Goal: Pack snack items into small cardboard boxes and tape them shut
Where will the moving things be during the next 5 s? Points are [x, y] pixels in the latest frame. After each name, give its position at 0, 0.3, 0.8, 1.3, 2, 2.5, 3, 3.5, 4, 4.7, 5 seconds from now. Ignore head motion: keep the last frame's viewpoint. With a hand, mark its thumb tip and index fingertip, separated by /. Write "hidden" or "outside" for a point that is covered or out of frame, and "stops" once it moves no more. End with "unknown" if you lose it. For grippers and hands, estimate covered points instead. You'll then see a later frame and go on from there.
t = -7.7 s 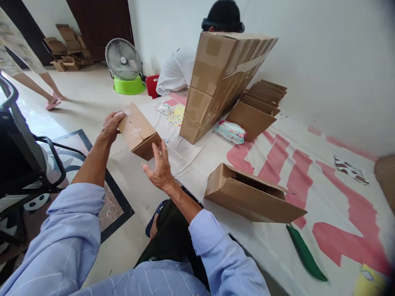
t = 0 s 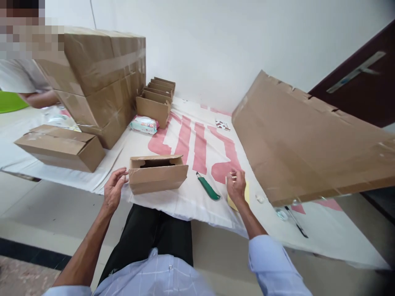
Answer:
open small cardboard box: [157, 174] [157, 174] [156, 174] [154, 178] [153, 179] [155, 182] [155, 184] [170, 162] [182, 147] [189, 149] [189, 149]
green and white snack packet: hidden hidden [144, 186] [144, 186] [144, 186] [144, 186] [141, 188] [160, 174] [205, 181] [139, 158] [132, 122]
left hand: [125, 175]/[126, 171] [129, 169]/[133, 164] [141, 176]/[144, 163] [143, 185]/[146, 164] [127, 168]/[135, 154] [126, 177]/[127, 169] [119, 202]/[120, 159] unknown
right hand: [228, 173]/[227, 170] [178, 174]/[176, 166] [180, 185]/[173, 185] [166, 197]/[166, 203] [180, 182]/[181, 188] [165, 189]/[170, 184] [163, 191]/[163, 184] [173, 166]/[176, 162] [210, 166]/[211, 161] [157, 147]/[162, 135] [153, 119]/[156, 104]

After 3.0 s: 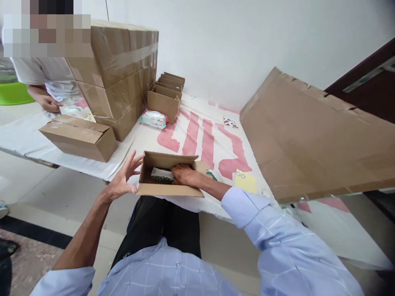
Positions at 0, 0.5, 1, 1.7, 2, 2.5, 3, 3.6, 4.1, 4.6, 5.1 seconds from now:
open small cardboard box: [170, 174] [183, 156] [193, 142] [201, 144] [201, 144] [201, 144] [201, 144] [201, 144] [201, 144] [201, 144] [197, 143]
green and white snack packet: [163, 175] [187, 160] [233, 165] [167, 145] [158, 112] [155, 126] [155, 140] [162, 95] [152, 151] [157, 153] [156, 160]
right hand: [174, 183]/[173, 177] [185, 160]/[188, 156] [224, 160]/[224, 155] [175, 139]/[178, 128] [171, 112]/[174, 98] [166, 128]/[168, 114] [165, 139]/[167, 130] [175, 108]/[180, 90] [162, 151]/[163, 141] [163, 167]/[163, 158] [207, 149]/[215, 139]

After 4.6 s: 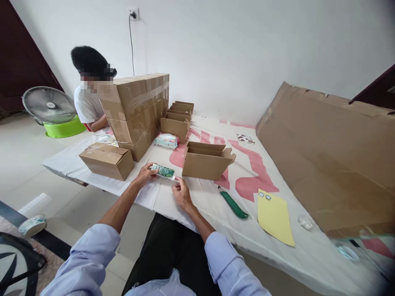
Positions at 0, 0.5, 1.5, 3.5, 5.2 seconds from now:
open small cardboard box: [207, 161] [205, 161] [165, 144] [170, 136] [170, 136]
green and white snack packet: [164, 172] [162, 182] [162, 163] [183, 182] [169, 152]
left hand: [160, 171]/[157, 165] [158, 179]/[158, 172] [159, 159]/[158, 157] [174, 152]/[169, 151] [166, 156]/[169, 149]
right hand: [173, 187]/[173, 177] [217, 167]/[224, 157] [173, 157]/[178, 147] [182, 187]/[185, 179] [179, 126]/[184, 125]

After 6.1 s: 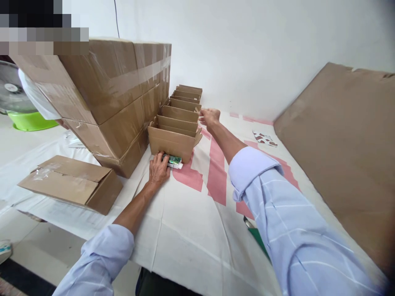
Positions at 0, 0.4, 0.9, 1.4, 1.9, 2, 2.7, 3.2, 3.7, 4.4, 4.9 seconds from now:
strip of clear tape: [198, 113] [225, 165] [236, 253] [264, 293] outside outside outside outside [371, 291] [367, 287] [368, 286]
left hand: [168, 168]/[170, 157] [167, 169]/[168, 157] [247, 265]/[231, 245] [283, 293]/[254, 270] outside outside outside [215, 256]/[205, 247] [214, 256]/[203, 250] [221, 264]/[212, 261] [222, 264]/[214, 263]
right hand: [199, 107]/[204, 110] [222, 158]/[223, 164] [232, 259]/[238, 263] [270, 294]/[256, 282] outside outside outside outside outside/[368, 292] [380, 295]/[365, 287] [375, 292]/[360, 282]

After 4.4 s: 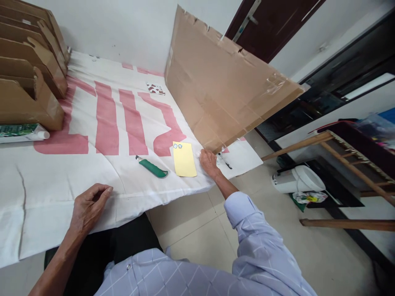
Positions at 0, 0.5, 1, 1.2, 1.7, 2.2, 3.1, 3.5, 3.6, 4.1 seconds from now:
left hand: [112, 189]/[110, 193] [112, 189]/[112, 193] [112, 188]/[113, 193] [112, 188]/[113, 193] [112, 188]/[113, 193] [112, 188]/[113, 191] [112, 186]/[114, 189] [105, 198]/[108, 201] [103, 203]/[107, 206] outside
right hand: [203, 155]/[201, 155] [203, 155]/[200, 154] [199, 156]/[200, 155] [198, 156]/[198, 157] [198, 154]/[200, 155] [201, 152]/[202, 152] [180, 164]/[180, 160] [164, 170]/[162, 165] [155, 172]/[154, 166] [142, 168]/[137, 163]

